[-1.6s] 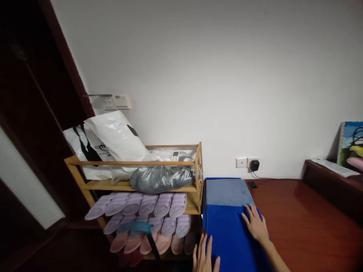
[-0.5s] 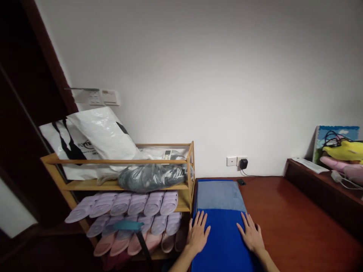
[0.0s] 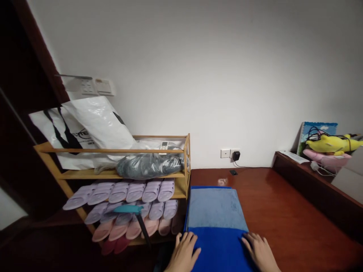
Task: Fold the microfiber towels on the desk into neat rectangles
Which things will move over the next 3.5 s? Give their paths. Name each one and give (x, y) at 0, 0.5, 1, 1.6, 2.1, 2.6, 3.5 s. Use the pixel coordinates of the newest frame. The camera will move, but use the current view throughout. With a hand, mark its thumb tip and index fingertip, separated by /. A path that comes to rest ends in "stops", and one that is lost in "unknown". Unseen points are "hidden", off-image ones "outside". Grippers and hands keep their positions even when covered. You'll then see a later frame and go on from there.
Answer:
blue and gray microfiber towel: (218, 236) (218, 237) (221, 248) (222, 232) (216, 223) (215, 218) (214, 215)
left hand: (199, 244)/(199, 234) (191, 237)/(192, 232) (183, 220)/(179, 218) (187, 187)/(184, 187) (194, 180)/(193, 180) (197, 187)/(195, 184) (202, 199)/(199, 191)
right hand: (243, 240)/(242, 233) (247, 238)/(249, 234) (264, 222)/(262, 225) (259, 188)/(256, 190) (238, 183)/(242, 189) (229, 190)/(230, 187) (224, 198)/(229, 190)

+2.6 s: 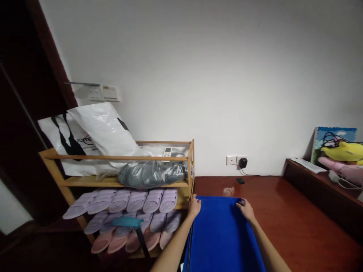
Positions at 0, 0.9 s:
left hand: (202, 198)/(200, 195) (207, 212)/(204, 202)
right hand: (237, 203)/(238, 198) (231, 211)/(237, 203)

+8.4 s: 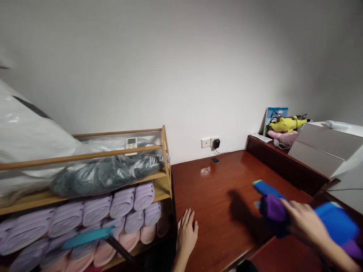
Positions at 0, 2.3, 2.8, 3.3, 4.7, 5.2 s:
royal blue microfiber towel: hidden (253, 170) (248, 168) (225, 197) (213, 213) (216, 223)

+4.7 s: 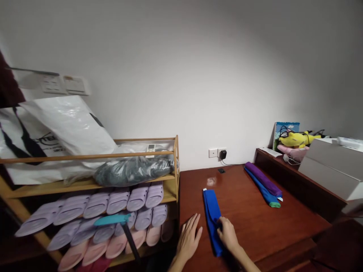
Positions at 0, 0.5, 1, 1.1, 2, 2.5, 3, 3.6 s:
royal blue microfiber towel: (213, 219) (215, 229) (225, 231) (225, 231) (221, 228) (233, 229) (226, 232) (235, 234)
left hand: (200, 229)/(201, 216) (215, 247)/(216, 227) (192, 233)/(192, 213) (199, 233)/(200, 215) (191, 245)/(195, 229) (233, 247)/(229, 227) (185, 254)/(191, 232) (215, 245)/(214, 227)
right hand: (220, 231)/(216, 224) (228, 228)/(230, 231) (250, 225)/(250, 224) (245, 226)/(244, 217) (230, 228)/(231, 215) (243, 235)/(242, 220) (250, 235)/(248, 219) (267, 245)/(264, 229)

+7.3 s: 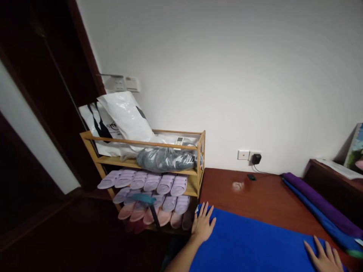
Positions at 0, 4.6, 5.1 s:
left hand: (215, 218)/(214, 205) (250, 208)/(251, 201) (242, 219)/(245, 208)

